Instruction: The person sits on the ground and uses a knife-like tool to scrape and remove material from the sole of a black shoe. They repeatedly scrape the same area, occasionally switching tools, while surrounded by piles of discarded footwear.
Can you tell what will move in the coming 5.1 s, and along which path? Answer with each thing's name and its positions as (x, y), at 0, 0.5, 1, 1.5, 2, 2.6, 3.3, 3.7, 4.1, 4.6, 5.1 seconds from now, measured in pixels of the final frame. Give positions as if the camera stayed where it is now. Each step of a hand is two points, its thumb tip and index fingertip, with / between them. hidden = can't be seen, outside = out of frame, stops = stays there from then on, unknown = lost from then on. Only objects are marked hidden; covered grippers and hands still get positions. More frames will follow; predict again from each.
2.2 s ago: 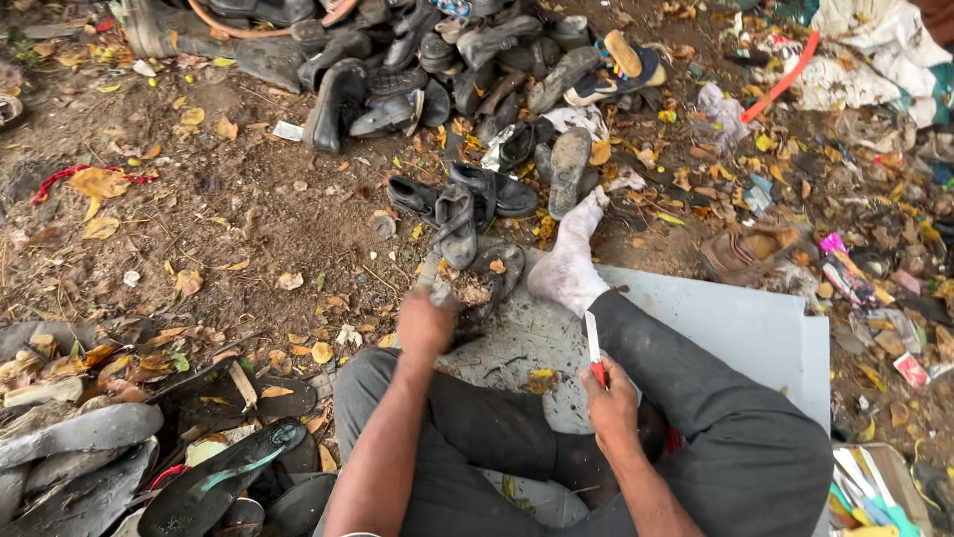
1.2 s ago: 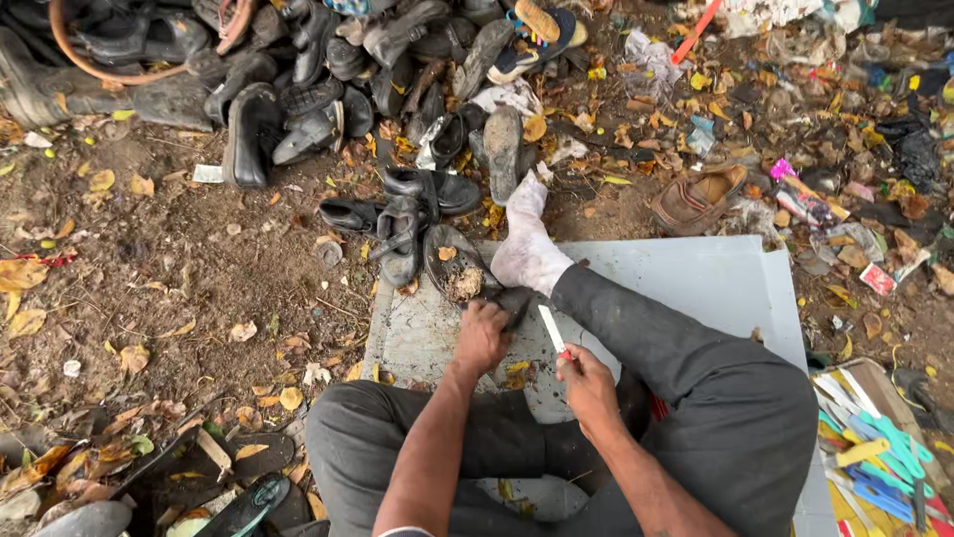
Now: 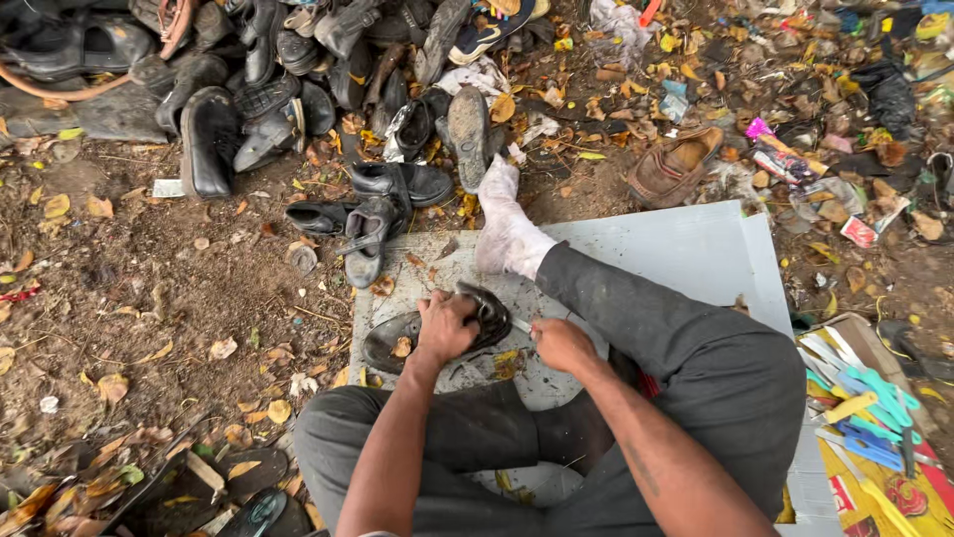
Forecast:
worn black shoe with crumbling insole: (435, 331) (434, 316) (430, 320) (433, 318) (432, 314) (434, 319) (449, 326) (453, 319) stops
red-handled knife: (528, 330) (517, 323) (510, 324) (487, 331) (484, 361) (485, 363) (503, 363) (509, 349) stops
left hand: (478, 329)/(480, 318) (474, 282)/(465, 283) (472, 286)/(457, 293) (468, 286)/(451, 301) (461, 285)/(456, 293) (467, 284)/(461, 287) (437, 349)/(411, 335) (447, 325)/(422, 320) (446, 319)/(422, 323) (427, 306)/(425, 326) (456, 321)/(421, 313)
right hand: (542, 334)/(536, 332) (524, 327)/(523, 325) (512, 328)/(515, 323) (485, 334)/(488, 329) (476, 348)/(478, 346) (477, 359)/(474, 362) (505, 370)/(504, 376) (513, 365)/(510, 368) stops

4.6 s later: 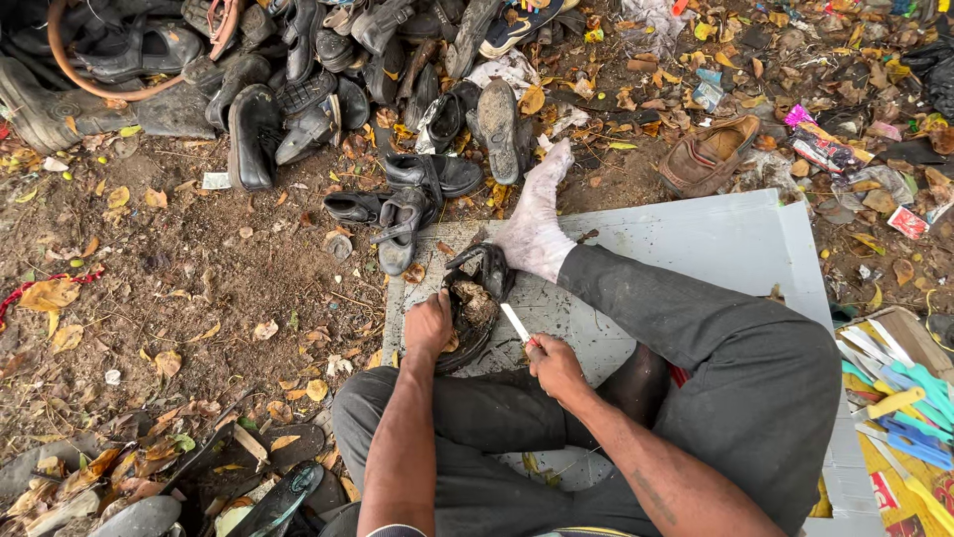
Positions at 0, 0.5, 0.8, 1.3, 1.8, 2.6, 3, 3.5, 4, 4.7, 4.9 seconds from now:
worn black shoe with crumbling insole: (473, 306) (474, 303) (477, 301) (477, 301) (463, 312) (484, 308) (494, 298) (490, 301) (494, 300) (490, 314) (491, 311)
red-handled knife: (522, 331) (524, 331) (522, 328) (520, 330) (582, 279) (597, 339) (616, 339) stops
teal-handled knife: hidden hidden hidden hidden hidden hidden hidden hidden outside (554, 336) (536, 330)
left hand: (444, 291)/(443, 311) (473, 305)/(439, 298) (455, 298)/(447, 310) (462, 303)/(446, 304) (513, 288)/(485, 301) (492, 301)/(478, 323) (500, 293)/(485, 314) (508, 298)/(486, 313) (512, 294)/(490, 313) (506, 297)/(495, 310) (507, 295)/(497, 308)
right hand: (528, 345)/(525, 350) (529, 345)/(523, 346) (528, 343)/(524, 342) (527, 338)/(530, 336) (624, 316)/(622, 303) (664, 394)/(663, 364) outside outside outside (559, 348)/(557, 328) (539, 335)/(531, 316)

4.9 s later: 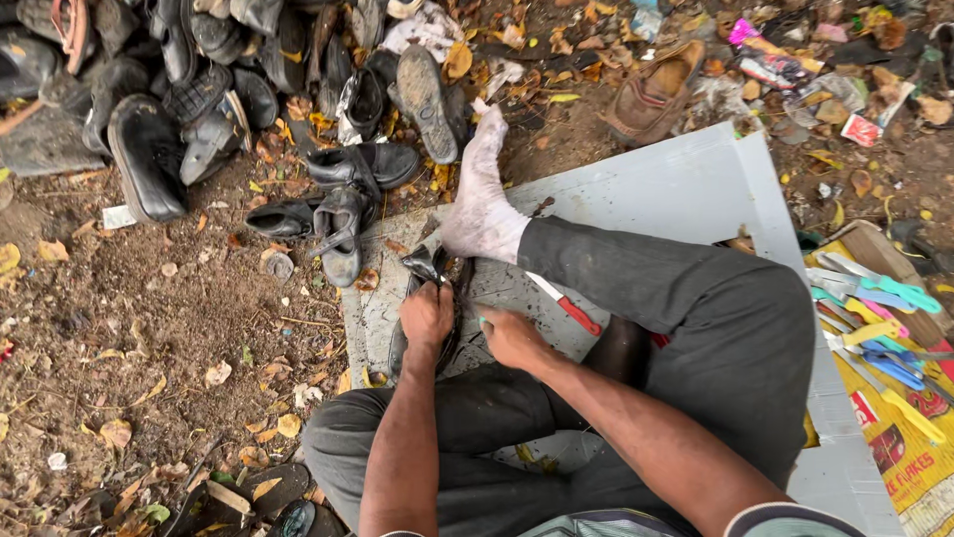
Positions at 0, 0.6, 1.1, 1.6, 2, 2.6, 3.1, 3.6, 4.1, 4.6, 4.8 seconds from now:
teal-handled knife: (480, 319) (491, 337) (480, 349) (470, 346) (476, 355) (470, 362) (483, 382) (480, 380) (472, 332) (471, 339) (489, 354)
left hand: (444, 285)/(437, 301) (440, 287)/(434, 307) (441, 286)/(434, 301) (438, 284)/(432, 304) (436, 285)/(431, 303) (436, 278)/(435, 295) (466, 292)/(443, 304) (446, 297)/(431, 310) (443, 300)/(431, 311) (441, 298)/(430, 311) (434, 306)/(431, 309)
right hand: (483, 324)/(472, 305) (490, 352)/(490, 328) (481, 354)/(475, 325) (472, 359)/(471, 333) (477, 372)/(478, 355) (476, 375)/(473, 358) (492, 398)/(484, 379) (490, 393)/(480, 371) (476, 339)/(477, 337) (469, 350)/(473, 345) (491, 365)/(488, 350)

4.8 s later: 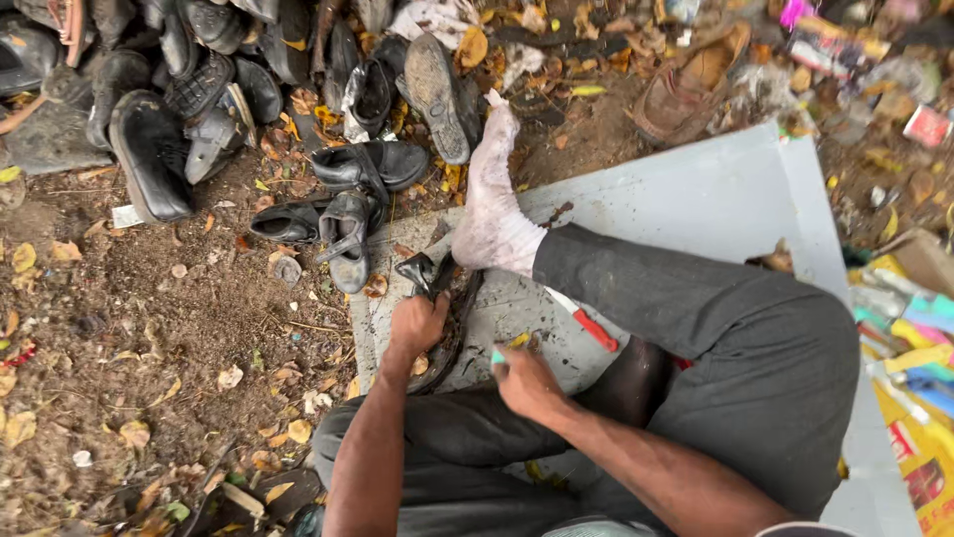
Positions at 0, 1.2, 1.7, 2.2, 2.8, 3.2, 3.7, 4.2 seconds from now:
worn black shoe with crumbling insole: (441, 313) (432, 326) (434, 325) (431, 328) (403, 313) (418, 304) (455, 296) (470, 295)
teal-handled knife: (496, 355) (497, 336) (495, 340) (471, 362) (459, 372) (467, 361) (526, 323) (529, 335)
left hand: (442, 302)/(439, 304) (431, 307)/(432, 328) (427, 345)/(430, 352) (423, 337)/(424, 357) (405, 320)/(405, 342) (433, 331)/(384, 309) (488, 287)/(418, 291) (491, 289)/(435, 280)
right hand: (498, 367)/(496, 350) (510, 353)/(514, 348) (508, 362)/(512, 359) (475, 368)/(471, 357) (463, 376)/(457, 359) (478, 370)/(474, 368) (529, 329)/(531, 325) (534, 342)/(531, 334)

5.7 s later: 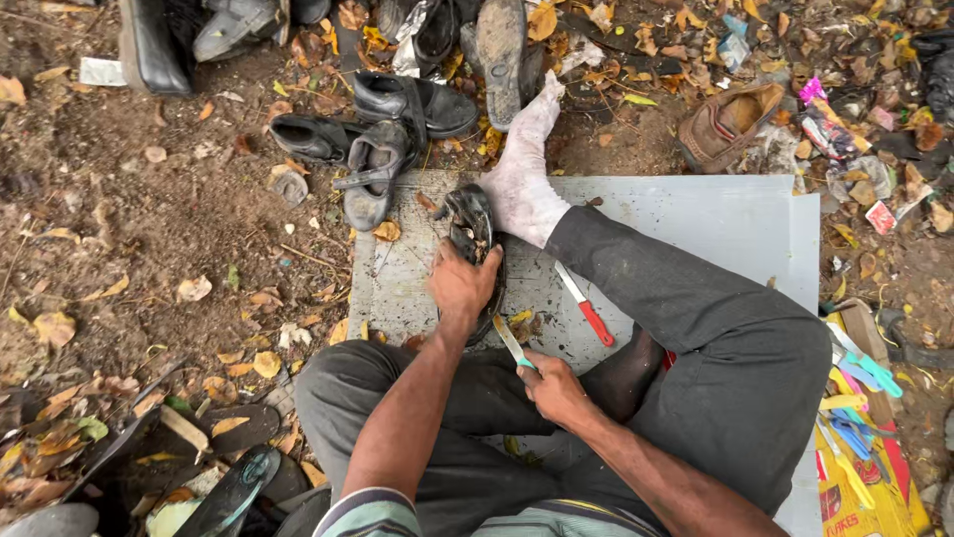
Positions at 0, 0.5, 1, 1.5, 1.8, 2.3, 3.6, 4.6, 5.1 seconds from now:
worn black shoe with crumbling insole: (474, 260) (478, 270) (490, 262) (494, 260) (494, 260) (495, 259) (497, 254) (493, 253) (488, 250)
teal-handled knife: (517, 352) (529, 340) (539, 341) (537, 369) (536, 355) (537, 349) (540, 347) (533, 374) (526, 323)
left hand: (498, 251)/(440, 242) (486, 265)/(448, 257) (489, 266)/(470, 259) (492, 267)/(474, 259) (491, 268)/(475, 262) (488, 267)/(478, 260) (490, 260)/(478, 247) (483, 254)/(471, 244) (476, 246)/(461, 242)
right hand: (520, 370)/(519, 352) (535, 353)/(526, 341) (540, 359)/(535, 343) (541, 395)/(538, 378) (540, 378)/(531, 367) (537, 361)/(536, 347) (540, 366)/(536, 353) (535, 406)/(528, 399) (544, 377)/(534, 327)

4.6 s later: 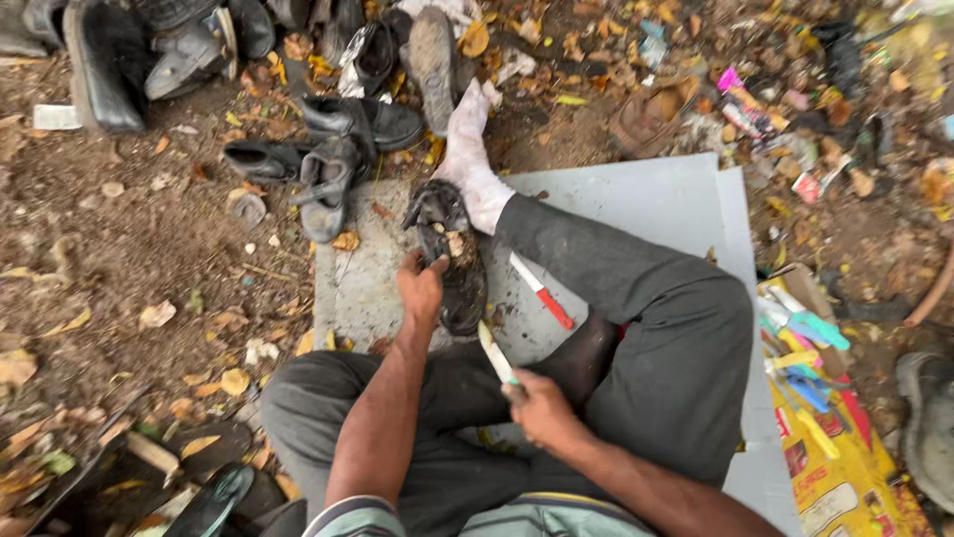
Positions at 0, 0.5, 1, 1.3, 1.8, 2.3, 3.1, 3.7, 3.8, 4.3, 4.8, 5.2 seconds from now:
worn black shoe with crumbling insole: (453, 258) (448, 255) (444, 260) (439, 254) (388, 294) (361, 266) (383, 266) (385, 266) (389, 265) (457, 266) (447, 281) (427, 282)
teal-handled knife: (502, 368) (489, 318) (528, 332) (538, 325) (551, 318) (526, 320) (511, 311) (499, 311) (499, 311) (523, 313) (525, 301) (506, 310)
left hand: (443, 259)/(431, 251) (435, 252)/(421, 250) (433, 251)/(421, 251) (437, 259)/(422, 268) (376, 305)/(386, 295) (362, 272)/(367, 272) (406, 250)/(388, 222) (337, 266)/(314, 241) (342, 258)/(333, 233) (437, 229)/(447, 221) (436, 317)/(435, 298) (430, 347)/(429, 335)
right hand: (507, 399)/(501, 393) (512, 368)/(496, 321) (536, 354)/(522, 344) (548, 345)/(532, 333) (557, 337)/(542, 323) (529, 337)/(519, 320) (522, 324)/(519, 314) (508, 325)/(503, 318) (508, 326)/(502, 318) (532, 332)/(521, 321) (532, 319)/(523, 304) (515, 332)/(511, 317)

